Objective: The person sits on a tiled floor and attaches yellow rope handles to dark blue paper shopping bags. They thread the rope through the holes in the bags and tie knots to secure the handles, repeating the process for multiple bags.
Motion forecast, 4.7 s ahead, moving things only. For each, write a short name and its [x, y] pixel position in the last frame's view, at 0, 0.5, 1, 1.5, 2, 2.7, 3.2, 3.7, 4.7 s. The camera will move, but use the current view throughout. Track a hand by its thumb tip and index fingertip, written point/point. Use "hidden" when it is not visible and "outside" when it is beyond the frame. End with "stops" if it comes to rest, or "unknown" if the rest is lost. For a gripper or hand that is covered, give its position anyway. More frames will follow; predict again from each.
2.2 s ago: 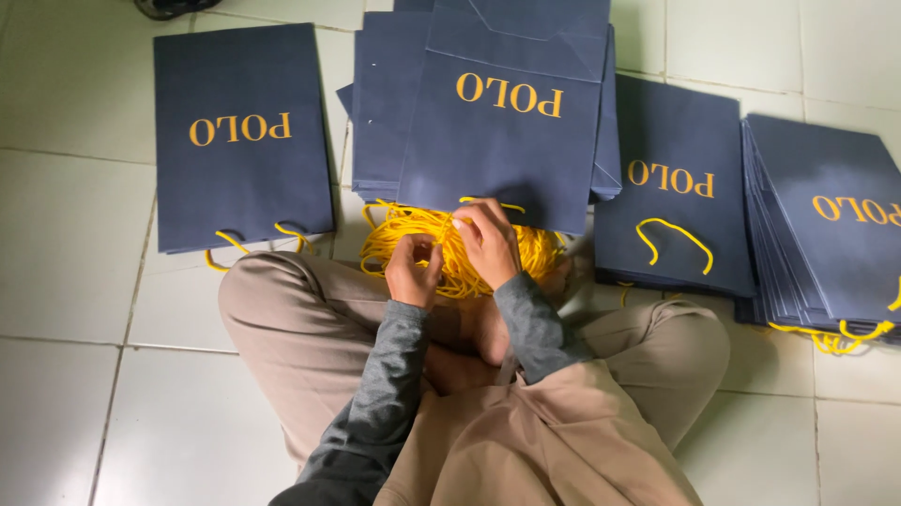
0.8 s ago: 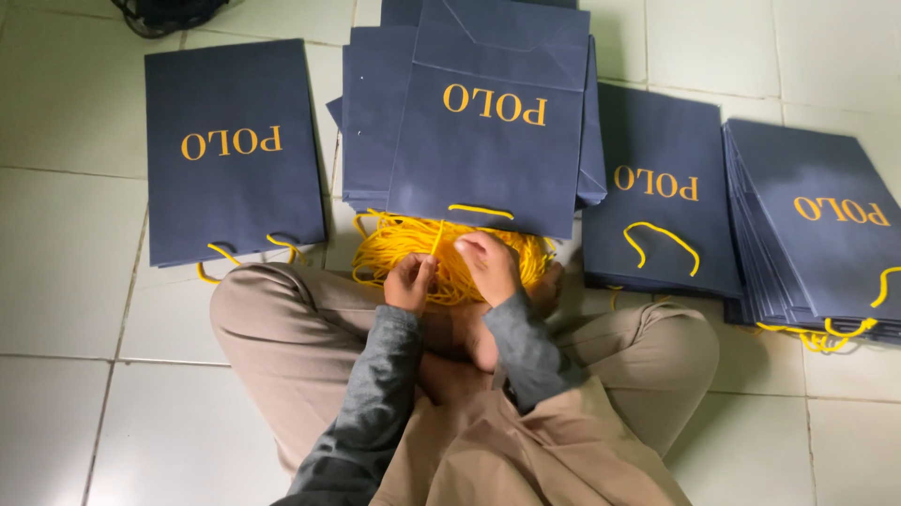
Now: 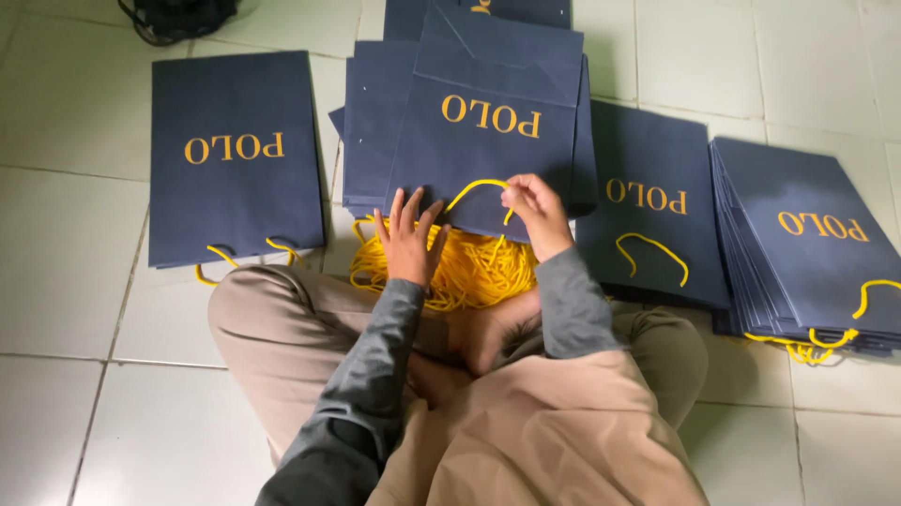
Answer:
dark blue POLO paper bag: [490, 119] [489, 121] [489, 119] [491, 98] [498, 124] [498, 124] [490, 125] [492, 133] [491, 135]
yellow rope handle: [486, 183] [520, 175] [484, 147] hidden hidden hidden hidden hidden hidden
yellow rope handle: hidden hidden hidden hidden hidden [547, 273] [480, 221] [464, 219] [482, 254]
left hand: [447, 226]/[440, 205] [483, 237]/[492, 220] [484, 218]/[498, 189] [442, 199]/[452, 192] [475, 283]/[466, 275] [461, 247]/[458, 236] [453, 232]/[443, 227] [460, 235]/[446, 224] [463, 233]/[451, 221]
right hand: [508, 189]/[508, 184] [539, 173]/[532, 179] [604, 229]/[611, 216] [523, 207]/[556, 201] [590, 221]/[605, 209] [600, 272]/[599, 269] [483, 218]/[476, 216] [463, 221]/[448, 199] [460, 215]/[416, 179]

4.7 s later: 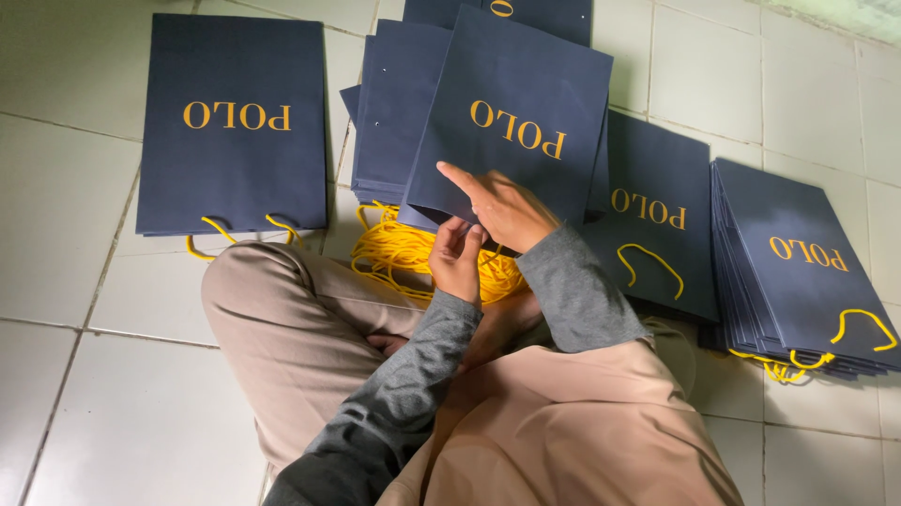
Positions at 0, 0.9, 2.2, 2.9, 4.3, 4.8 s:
dark blue POLO paper bag: [514, 131] [514, 132] [526, 125] [529, 132] [492, 135] [491, 134]
yellow rope handle: [497, 250] [494, 212] [478, 215] [540, 246] [507, 214] [501, 211]
left hand: [477, 227]/[466, 214] [467, 217]/[462, 217] [429, 279]/[433, 260] [474, 277]/[481, 271] [488, 251]/[479, 249] [493, 251]/[484, 244]
right hand: [481, 209]/[443, 167] [489, 216]/[469, 171] [506, 214]/[500, 167] [581, 265]/[574, 253] [522, 243]/[521, 233] [510, 244]/[514, 226]

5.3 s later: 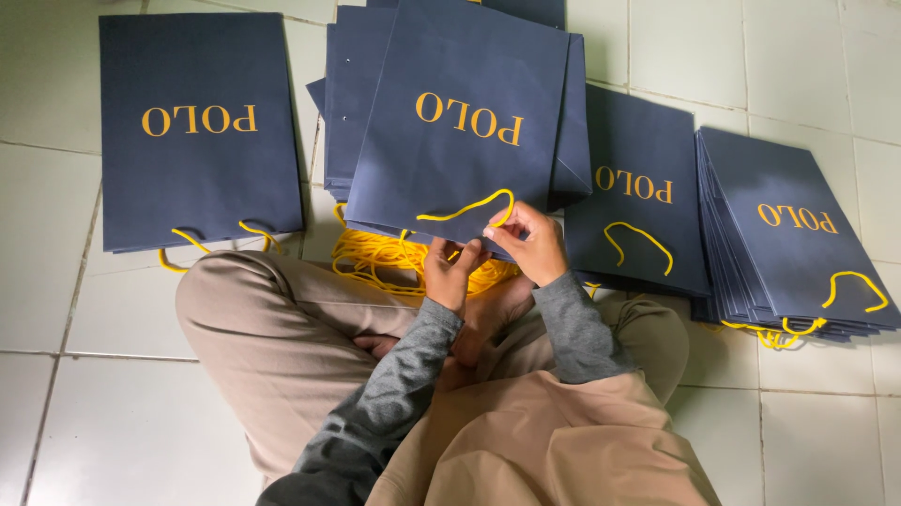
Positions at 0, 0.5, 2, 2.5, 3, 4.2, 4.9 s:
yellow rope handle: [480, 202] [478, 207] [471, 206] [467, 200] [466, 196] [465, 187] [463, 187]
right hand: [487, 229]/[489, 221] [487, 239]/[487, 229] [491, 235]/[491, 235] [483, 238]/[483, 233] [485, 236]/[492, 231] [493, 241]/[488, 185] [491, 229]/[477, 208]

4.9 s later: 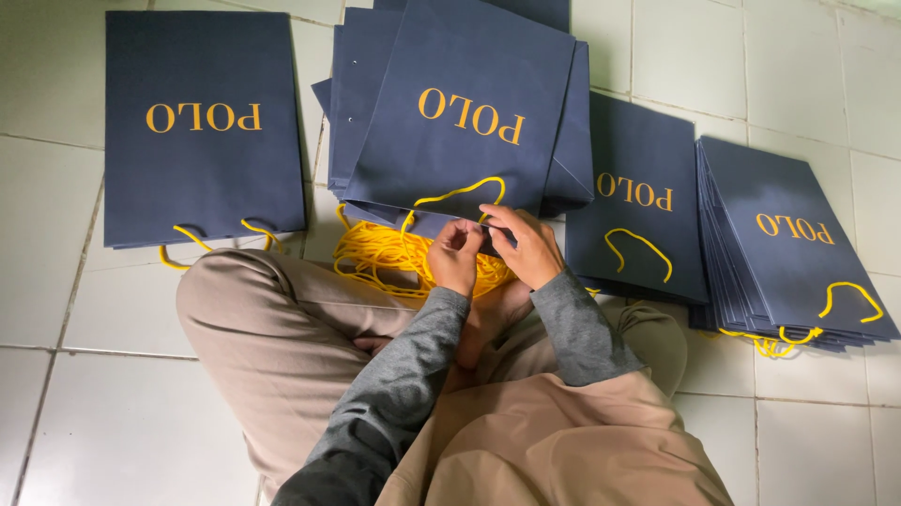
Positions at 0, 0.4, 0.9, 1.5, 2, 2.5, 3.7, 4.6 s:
dark blue POLO paper bag: [467, 117] [468, 115] [471, 114] [470, 115] [471, 111] [479, 99] [490, 110] [490, 110]
yellow rope handle: [466, 188] [466, 184] [466, 183] [464, 181] [464, 180] [465, 178] [465, 213] [453, 219]
left hand: [478, 229]/[477, 229] [474, 229]/[473, 226] [474, 226]/[471, 226] [472, 227]/[471, 225] [472, 225]/[468, 226] [486, 293]/[487, 288] [486, 262]/[483, 255] [459, 256]/[455, 251]
right hand: [493, 231]/[480, 209] [491, 227]/[479, 217] [487, 227]/[481, 217] [483, 224]/[481, 215] [481, 224]/[478, 218] [501, 205]/[500, 200] [496, 277]/[493, 267] [479, 255]/[475, 243]

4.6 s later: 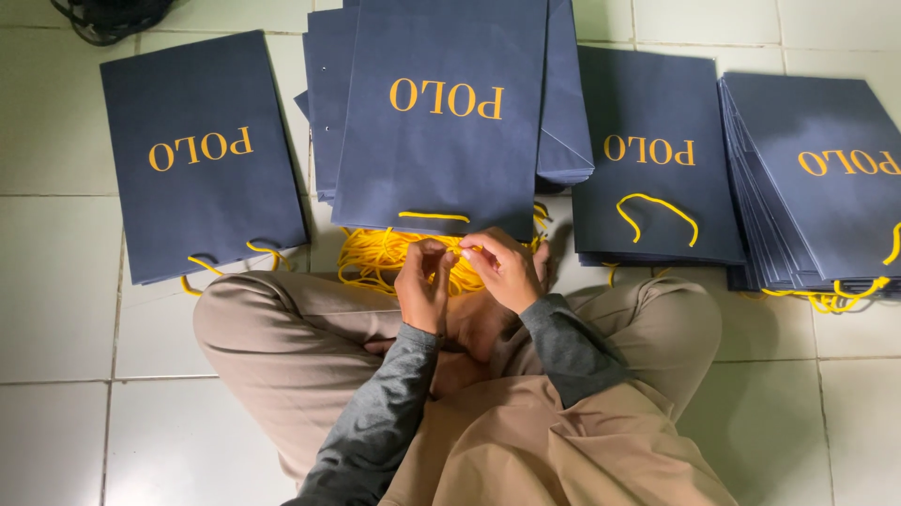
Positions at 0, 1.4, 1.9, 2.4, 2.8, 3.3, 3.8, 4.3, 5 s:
yellow rope handle: [435, 216] [448, 212] stops
left hand: [447, 252]/[443, 248] [447, 251]/[445, 252] [449, 258]/[449, 259] [462, 264]/[453, 255] [464, 261]/[458, 257] [462, 271]/[449, 257] [432, 251]/[431, 252] [417, 252]/[409, 247] [404, 246]/[402, 241]
right hand: [465, 250]/[459, 238] [485, 243]/[458, 250] [492, 238]/[467, 237] [473, 253]/[464, 251] [475, 248]/[468, 254] [478, 249]/[473, 253] [456, 281]/[458, 256] [433, 247]/[429, 245] [400, 240]/[394, 230]

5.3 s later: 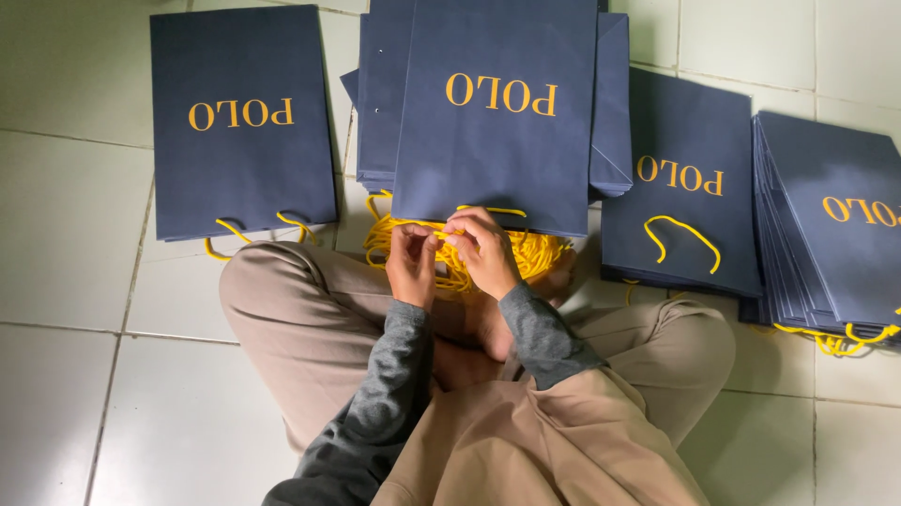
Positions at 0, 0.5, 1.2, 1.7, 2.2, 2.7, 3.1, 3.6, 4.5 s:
yellow rope handle: [494, 209] [493, 211] [492, 208] [494, 204] [499, 199] [501, 197] [501, 198] [486, 207] [482, 192]
left hand: [429, 234]/[427, 233] [439, 238]/[433, 235] [415, 249]/[416, 248] [452, 249]/[433, 235] [431, 254]/[427, 252] [439, 258]/[435, 251] [449, 256]/[445, 255] [434, 240]/[419, 217] [507, 241]/[511, 223]
right hand: [450, 231]/[448, 231] [451, 235]/[442, 225] [446, 240]/[433, 241] [454, 237]/[443, 227] [451, 223]/[443, 228] [453, 234]/[443, 232] [458, 245]/[446, 248] [500, 205]/[493, 190] [499, 192]/[495, 182]

